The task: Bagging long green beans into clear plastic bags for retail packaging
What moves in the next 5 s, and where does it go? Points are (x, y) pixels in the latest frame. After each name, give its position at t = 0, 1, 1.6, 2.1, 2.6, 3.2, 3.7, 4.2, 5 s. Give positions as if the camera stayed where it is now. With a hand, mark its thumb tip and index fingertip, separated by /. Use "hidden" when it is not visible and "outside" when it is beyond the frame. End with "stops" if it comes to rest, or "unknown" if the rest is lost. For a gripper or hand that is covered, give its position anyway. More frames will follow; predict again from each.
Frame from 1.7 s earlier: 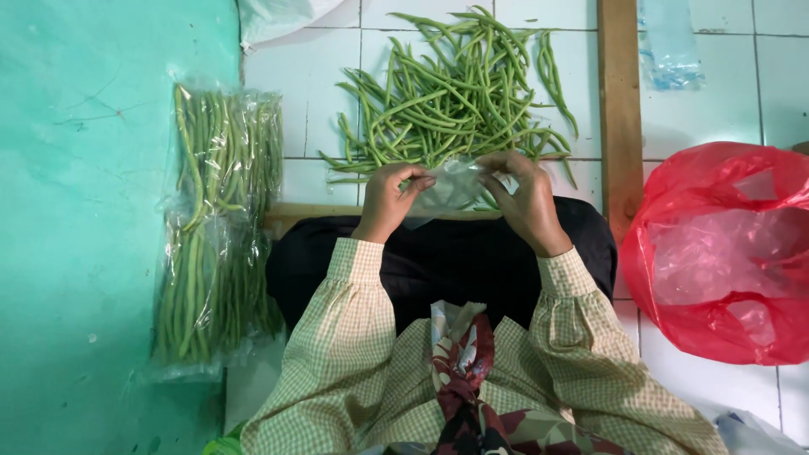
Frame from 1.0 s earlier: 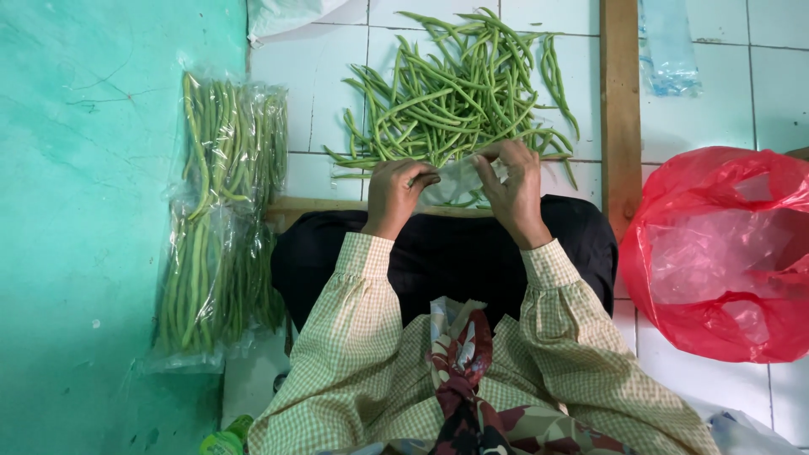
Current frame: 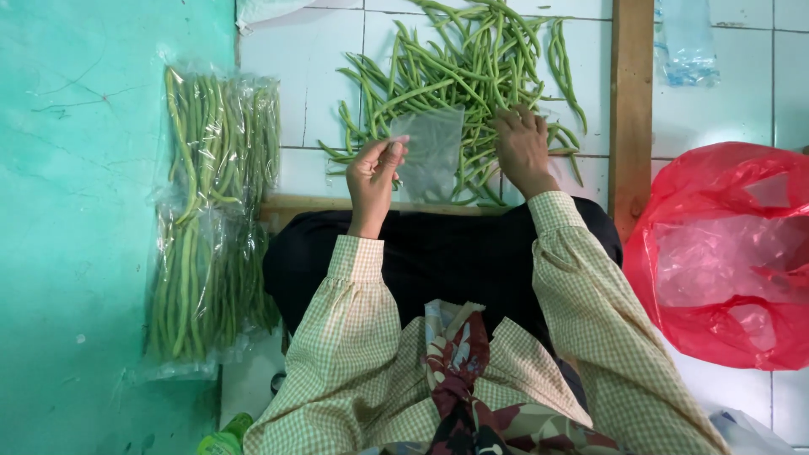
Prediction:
long green bean: hidden (572, 110) (472, 119) hidden hidden hidden hidden hidden hidden
long green bean: hidden hidden hidden hidden hidden (482, 181) (585, 143) (508, 134) hidden
left hand: (400, 145)/(405, 139) (412, 152)/(406, 149) (418, 159)/(416, 153) (414, 154)/(410, 148) (407, 149)/(404, 146) (402, 150)/(402, 144) (406, 153)/(406, 148) (412, 157)/(412, 152) (411, 156)/(412, 151)
right hand: (498, 142)/(493, 125) (572, 105)/(582, 90) (461, 137)/(472, 113) (484, 125)/(486, 114) (459, 180)/(467, 158) (461, 217)/(462, 199) (556, 150)/(551, 135) (489, 135)/(486, 123) (461, 152)/(466, 145)

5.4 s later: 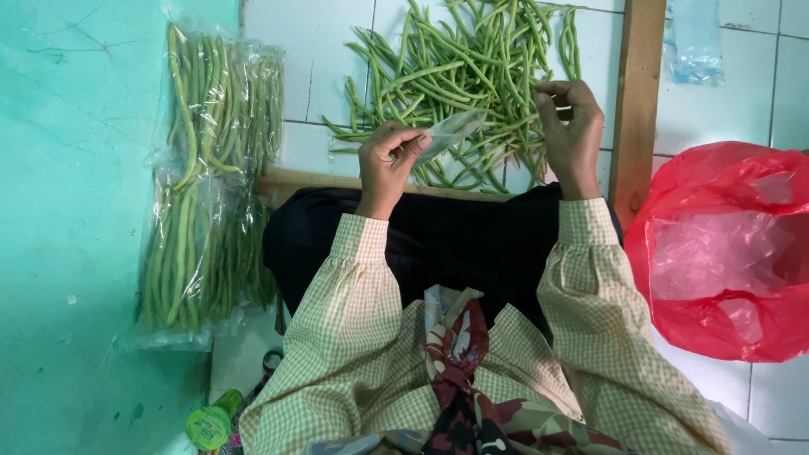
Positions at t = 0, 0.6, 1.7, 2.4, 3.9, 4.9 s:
long green bean: hidden hidden (575, 127) (467, 136) hidden hidden
right hand: (537, 96)/(537, 90) (468, 174)/(464, 173) (665, 121)/(640, 114) (488, 129)/(499, 117) (513, 151)/(515, 142) (613, 124)/(624, 123)

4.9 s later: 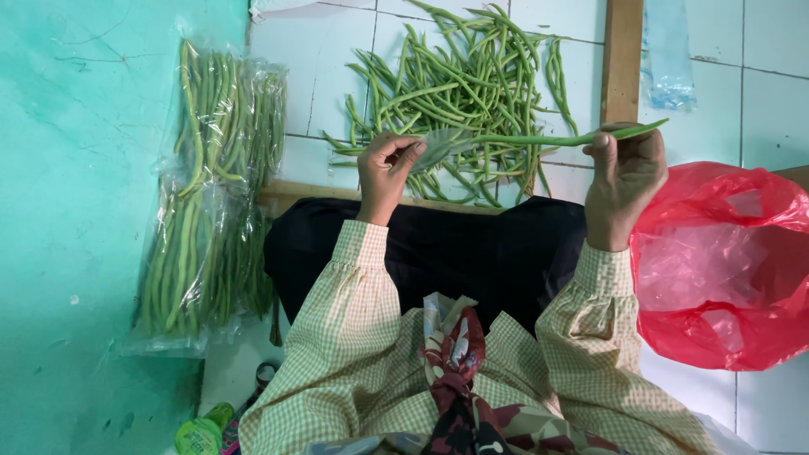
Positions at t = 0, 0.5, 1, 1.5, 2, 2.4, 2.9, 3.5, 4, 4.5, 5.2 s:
long green bean: (564, 140) (490, 145) hidden hidden hidden hidden hidden hidden hidden hidden hidden
long green bean: hidden hidden hidden hidden hidden hidden (553, 136) (442, 153) hidden hidden hidden
right hand: (599, 131)/(608, 131) (503, 141)/(519, 138) (441, 158)/(450, 151) (491, 128)/(488, 125) (486, 155)/(496, 149) (468, 180)/(476, 167) (517, 140)/(518, 132) (466, 142)/(463, 135) (486, 149)/(485, 144) (491, 160)/(501, 154) (567, 134)/(554, 128)

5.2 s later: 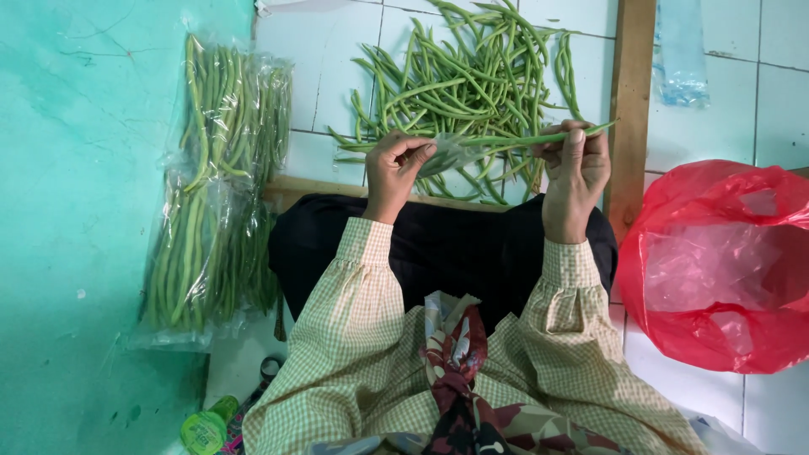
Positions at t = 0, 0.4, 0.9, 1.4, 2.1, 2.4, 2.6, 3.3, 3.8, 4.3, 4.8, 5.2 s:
long green bean: (525, 140) (486, 143) hidden hidden hidden hidden hidden hidden hidden hidden hidden hidden
long wavy green bean: hidden hidden hidden hidden (479, 162) (472, 166) (481, 169) (546, 138) (562, 143) (503, 143) (499, 146) (473, 153)
right hand: (581, 131)/(567, 125) (525, 133)/(514, 128) (477, 145)/(490, 133) (515, 119)/(513, 119) (465, 177)/(473, 174) (462, 183)/(457, 175) (459, 204)/(460, 174) (527, 154)/(520, 148) (530, 145)/(538, 138) (455, 154)/(467, 146) (464, 157)/(474, 147) (508, 144)/(505, 124)

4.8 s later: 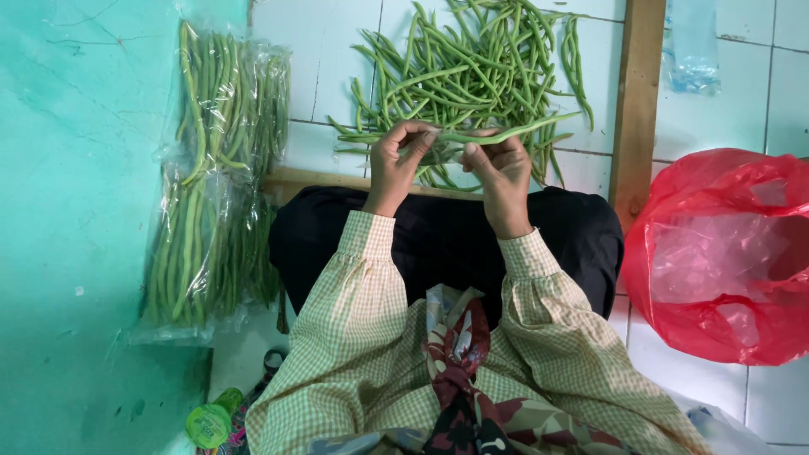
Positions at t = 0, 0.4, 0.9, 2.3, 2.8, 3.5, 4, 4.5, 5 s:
clear plastic bag: (445, 145) (448, 151) (447, 147) (430, 155) (502, 191) (587, 191) (601, 186) (601, 181) (586, 192)
long wavy green bean: (503, 135) (477, 143) hidden hidden hidden hidden hidden hidden hidden
left hand: (434, 133)/(436, 128) (426, 126)/(429, 128) (431, 131)/(430, 129) (402, 133)/(401, 132) (476, 145)/(470, 112) (630, 230)/(606, 102) (596, 247)/(595, 223) (584, 255)/(575, 222) (581, 251)/(570, 223)
right hand: (467, 147)/(477, 136) (513, 133)/(510, 112) (435, 154)/(439, 140) (464, 193)/(476, 161) (515, 225)/(514, 210) (599, 240)/(610, 223) (597, 237)/(614, 219) (595, 231)/(602, 208) (573, 240)/(577, 223)

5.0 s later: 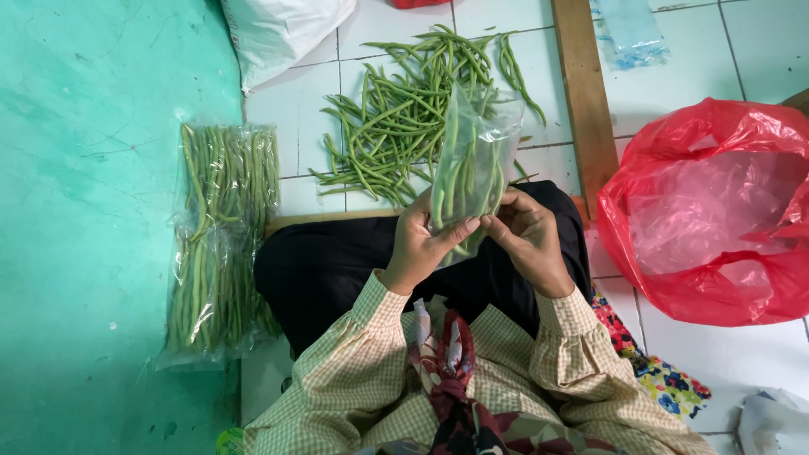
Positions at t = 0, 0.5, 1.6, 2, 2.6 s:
clear plastic bag: (473, 171) (461, 176) (462, 186) (431, 196) (428, 173)
left hand: (477, 221)/(464, 200) (490, 226)/(469, 198) (466, 206)/(456, 201) (424, 177)/(412, 155) (427, 198)/(439, 178)
right hand: (478, 216)/(482, 201) (481, 218)/(486, 206) (477, 223)/(479, 215) (444, 248)/(448, 224) (480, 221)/(488, 196)

